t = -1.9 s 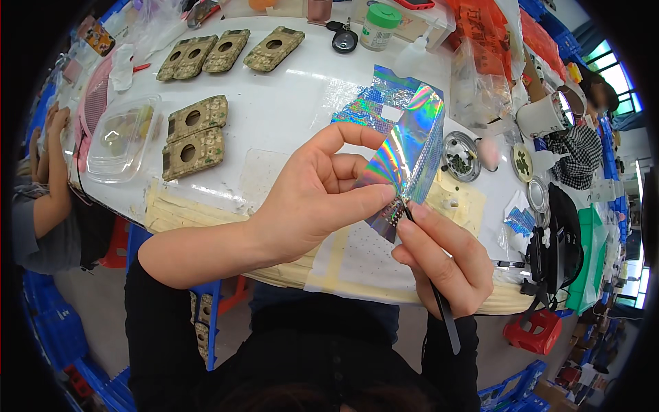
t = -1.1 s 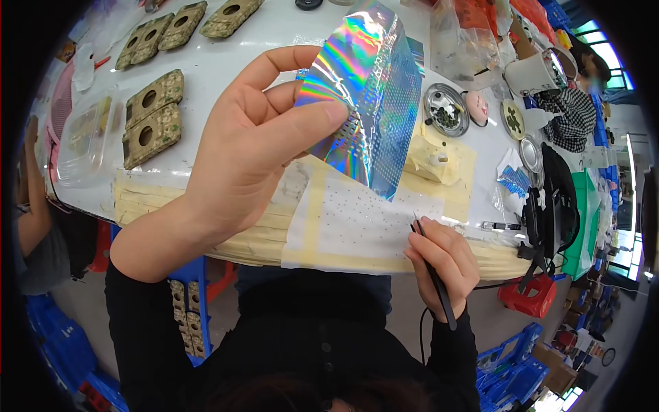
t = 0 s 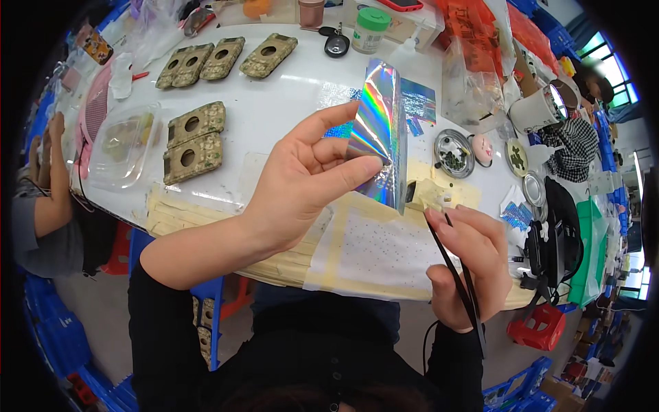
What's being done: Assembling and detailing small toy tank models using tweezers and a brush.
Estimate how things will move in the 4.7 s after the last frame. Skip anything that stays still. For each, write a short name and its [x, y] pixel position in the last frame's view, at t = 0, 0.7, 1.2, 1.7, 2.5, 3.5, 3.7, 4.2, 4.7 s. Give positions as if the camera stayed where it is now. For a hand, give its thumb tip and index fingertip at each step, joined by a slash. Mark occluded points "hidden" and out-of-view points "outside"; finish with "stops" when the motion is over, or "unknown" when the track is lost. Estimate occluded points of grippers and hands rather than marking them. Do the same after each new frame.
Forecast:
holographic sticker sheet: [380, 136] [387, 149] [388, 149] [388, 149] [385, 149] [384, 150] [386, 150] [396, 152] [393, 155]
black tweezers: [461, 283] [411, 267] [426, 267] [430, 267] [432, 267] [436, 265] stops
left hand: [367, 164]/[357, 113] [371, 181]/[366, 126] [374, 189]/[369, 125] [377, 191]/[371, 130] [375, 191]/[368, 136] [377, 193]/[374, 137] [376, 195]/[373, 137] [376, 195]/[372, 137] [383, 194]/[372, 140]
right hand: [413, 265]/[442, 230] [377, 235]/[394, 208] [381, 236]/[400, 209] [383, 236]/[403, 210] [389, 230]/[406, 208] [387, 245]/[412, 206] [389, 251]/[422, 202] [391, 256]/[405, 213] [394, 255]/[407, 212]

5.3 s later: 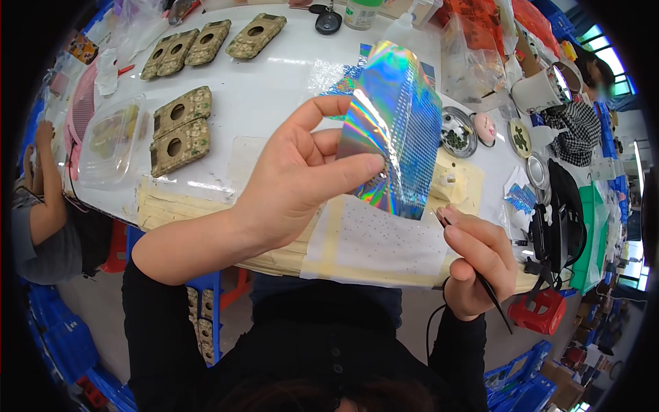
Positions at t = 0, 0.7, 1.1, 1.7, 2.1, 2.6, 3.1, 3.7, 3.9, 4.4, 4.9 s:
holographic sticker sheet: [391, 129] [388, 127] [383, 104] [426, 130] [427, 217] [423, 208] [422, 206] [444, 152] [441, 141] [394, 123] [382, 131]
black tweezers: [478, 274] [430, 297] [473, 294] [504, 220] [505, 250] [503, 257] [501, 261] [513, 234] [508, 230] [473, 246] [430, 252]
left hand: [370, 163]/[363, 107] [365, 139]/[348, 92] [368, 141]/[356, 93] [379, 175]/[376, 101] [368, 185]/[370, 186] [365, 182]/[368, 192] [367, 181]/[366, 185] [391, 224]/[410, 181] [393, 209]/[407, 173] [385, 172]/[384, 131] [383, 171]/[379, 128]
right hand: [434, 267]/[446, 228] [421, 275]/[420, 266] [445, 286]/[452, 264] [456, 181]/[494, 186] [490, 225]/[501, 234] [467, 232]/[494, 243] [464, 236]/[492, 247] [474, 183]/[504, 207] [473, 170]/[500, 202] [469, 355]/[476, 213] [380, 254]/[420, 228]

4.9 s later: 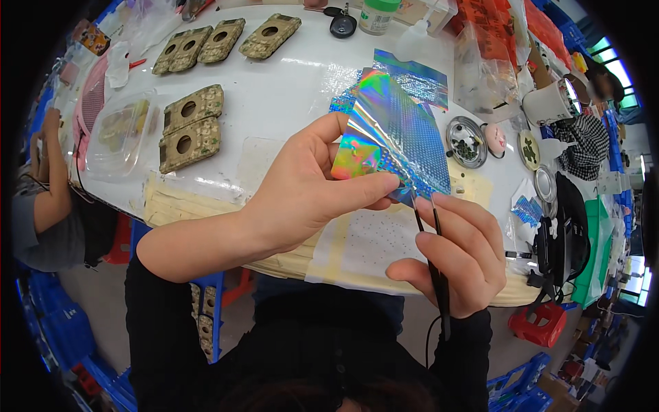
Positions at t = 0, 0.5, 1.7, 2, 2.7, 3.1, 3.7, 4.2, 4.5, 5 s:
holographic sticker sheet: [393, 139] [404, 122] [395, 113] [394, 118] [392, 129] stops
black tweezers: [436, 263] [432, 267] [438, 266] [440, 268] [449, 263] [443, 266] [442, 270] [466, 277] [446, 308] [434, 312]
left hand: [393, 180]/[390, 135] [394, 183]/[392, 137] [394, 183]/[389, 149] [396, 183]/[392, 153] [392, 178]/[392, 146] [391, 176]/[388, 138] [391, 179]/[390, 139] [389, 169]/[388, 132] [374, 153]/[380, 125] [377, 150]/[375, 120]
right hand: [385, 263]/[427, 239] [381, 253]/[417, 234] [386, 240]/[419, 225] [384, 248]/[421, 230] [392, 265]/[434, 224] [397, 247]/[431, 207] [400, 244]/[419, 212] [422, 268]/[446, 230] [424, 286]/[435, 272] [429, 289]/[431, 284]

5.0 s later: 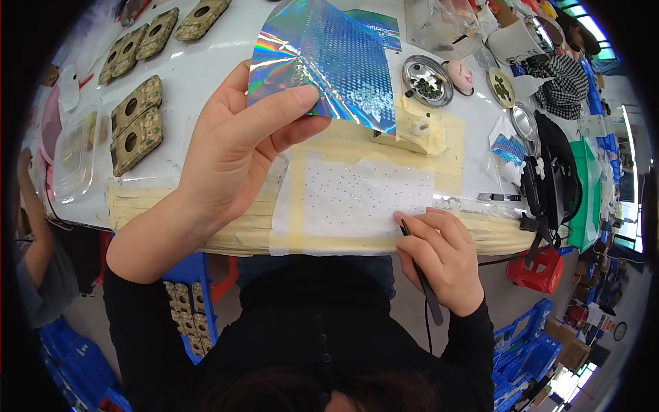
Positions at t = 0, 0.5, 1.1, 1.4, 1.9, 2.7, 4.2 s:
holographic sticker sheet: [324, 64] [315, 37] [315, 59] [314, 53] [311, 55] [310, 51] [314, 57]
black tweezers: [420, 271] [469, 240] [411, 201] [414, 199] [416, 199] [418, 198] [451, 166]
left hand: [305, 91]/[306, 65] [312, 99]/[322, 77] [325, 122]/[323, 88] [327, 119]/[318, 81] unknown
right hand: [411, 245]/[410, 239] [425, 219]/[438, 210] [358, 183]/[374, 152] [360, 183]/[376, 151] [363, 181]/[373, 150] [367, 171]/[373, 146] [398, 166]/[393, 131]

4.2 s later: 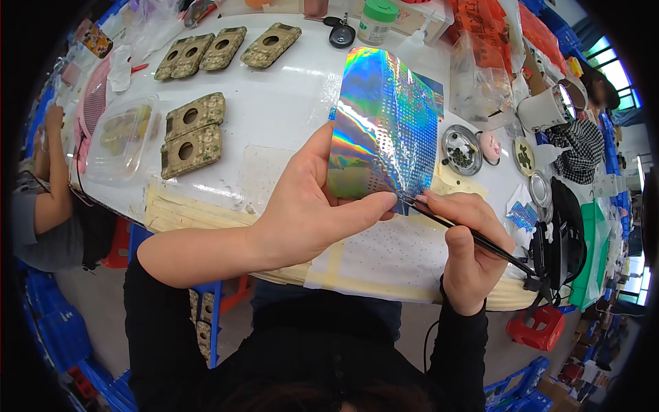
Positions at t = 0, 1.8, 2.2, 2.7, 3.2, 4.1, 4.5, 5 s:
holographic sticker sheet: [384, 129] [387, 132] [387, 132] [388, 150] [389, 156] [382, 146] [384, 153] [408, 127]
black tweezers: [474, 237] hidden [475, 224] [477, 230] [473, 235] [473, 228] [479, 229] [512, 242]
left hand: [388, 199]/[378, 142] [391, 208]/[384, 147] [392, 210]/[383, 148] [393, 198]/[384, 142] [391, 196]/[383, 145] [391, 190]/[384, 140] [389, 187]/[382, 138] [384, 182]/[386, 127]

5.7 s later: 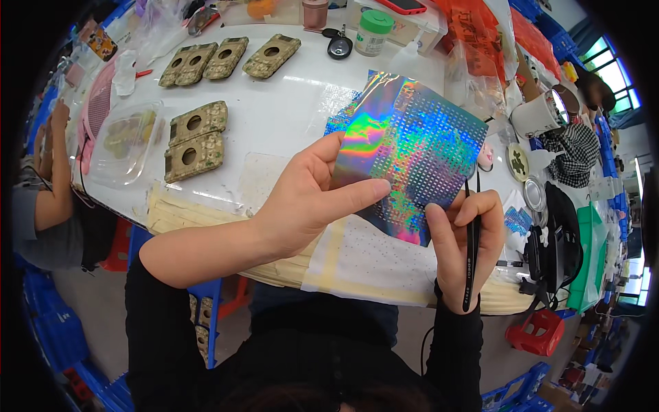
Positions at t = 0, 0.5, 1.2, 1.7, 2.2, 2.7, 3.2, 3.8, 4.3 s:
holographic sticker sheet: [412, 154] [403, 162] [360, 148] [359, 153] [356, 155] [353, 156] [351, 158] stops
black tweezers: [473, 242] [469, 240] [412, 247] [390, 247] [393, 248] [392, 248] [398, 248] stops
left hand: [380, 188]/[384, 138] [379, 182]/[375, 135] [349, 167]/[344, 126] [349, 178]/[342, 142] [349, 180]/[340, 142] [348, 181]/[339, 142] [350, 183]/[339, 145] [351, 183]/[342, 148] [351, 184]/[344, 149]
right hand: [428, 212]/[459, 217] [425, 217]/[457, 221] [363, 277]/[400, 208] [340, 264]/[375, 220] stops

